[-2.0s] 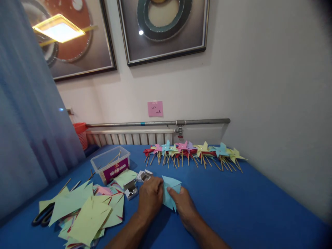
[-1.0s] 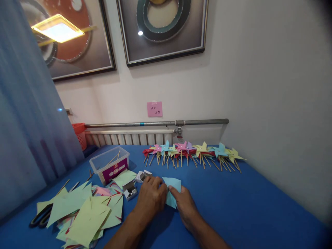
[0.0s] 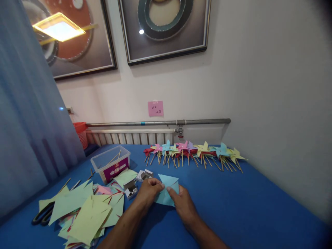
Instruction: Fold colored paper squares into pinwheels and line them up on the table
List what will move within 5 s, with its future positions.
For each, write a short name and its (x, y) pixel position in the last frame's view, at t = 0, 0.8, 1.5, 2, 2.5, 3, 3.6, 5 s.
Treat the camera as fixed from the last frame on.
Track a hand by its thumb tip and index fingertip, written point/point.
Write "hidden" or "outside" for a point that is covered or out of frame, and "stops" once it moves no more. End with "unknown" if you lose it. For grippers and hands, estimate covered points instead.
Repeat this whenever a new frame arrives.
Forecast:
light blue pinwheel paper: (168, 190) (160, 185) (163, 188) (163, 189) (165, 190) (165, 190) (167, 190) (160, 183)
left hand: (165, 185)/(160, 188) (159, 180)/(152, 183) (161, 183)/(154, 185) (164, 187)/(157, 188) (165, 187)/(158, 188) (167, 186)/(159, 189) (170, 182)/(162, 189) (162, 179)/(156, 182)
right hand: (165, 184)/(163, 186) (169, 185)/(166, 174) (168, 190)/(166, 189) (166, 186)/(165, 192) (166, 185)/(169, 194) (166, 186)/(168, 189) (168, 184)/(170, 186) (166, 195)/(160, 189)

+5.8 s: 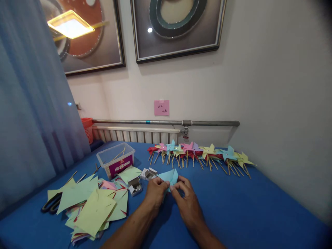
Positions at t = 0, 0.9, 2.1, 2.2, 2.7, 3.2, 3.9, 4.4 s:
light blue pinwheel paper: (170, 181) (171, 185) (174, 186) stops
left hand: (171, 181)/(165, 186) (175, 184)/(167, 188) (174, 185)/(168, 189) (175, 187)/(169, 189) (174, 188)/(168, 191) (173, 186)/(167, 190) (171, 185)/(166, 189) (174, 187)/(166, 189)
right hand: (171, 185)/(171, 192) (170, 184)/(170, 181) (171, 183)/(170, 181) (171, 183)/(170, 181) (171, 184)/(168, 182) (171, 184)/(169, 185) stops

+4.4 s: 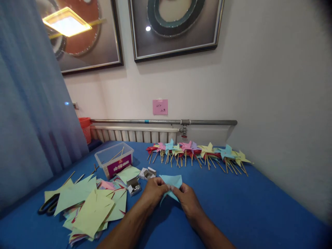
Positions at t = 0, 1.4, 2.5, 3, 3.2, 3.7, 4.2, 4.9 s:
light blue pinwheel paper: (171, 186) (173, 183) (171, 192) (172, 193) (171, 193) (172, 187) (171, 187) (169, 187)
left hand: (172, 186)/(164, 188) (172, 186)/(166, 189) (162, 186)/(170, 189) (165, 186)/(170, 189) (166, 186)/(170, 190) (170, 183)/(166, 184) (172, 185)/(168, 182) (173, 186)/(167, 184)

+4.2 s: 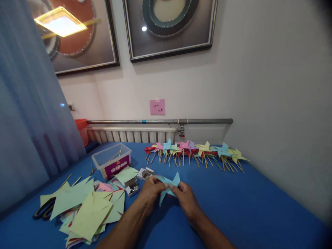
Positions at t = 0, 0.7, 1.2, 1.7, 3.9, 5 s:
left hand: (170, 185)/(166, 183) (171, 186)/(165, 184) (159, 182)/(157, 182) (134, 187)/(136, 187) (159, 191)/(161, 194) (171, 188)/(168, 188)

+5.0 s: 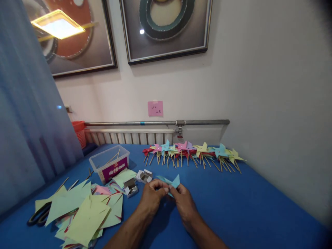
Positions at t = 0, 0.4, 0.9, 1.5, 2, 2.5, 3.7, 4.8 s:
light blue pinwheel paper: (170, 185) (169, 186) (169, 187) (168, 188) (167, 188) (167, 187) (166, 189) (165, 192)
right hand: (166, 183)/(165, 184) (165, 184)/(163, 185) (164, 186)/(163, 183) (164, 187)/(164, 187) (164, 187)/(166, 190) (163, 186)/(164, 186) (164, 186)/(162, 187) (164, 189)/(162, 188)

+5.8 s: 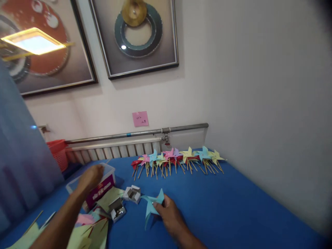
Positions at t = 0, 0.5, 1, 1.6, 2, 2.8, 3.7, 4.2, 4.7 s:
light blue pinwheel paper: (153, 205) (159, 198) (161, 196) stops
thin wooden stick: hidden (142, 192) (151, 205) stops
right hand: (152, 202)/(151, 200) (156, 197)/(159, 195) (158, 195)/(162, 193) stops

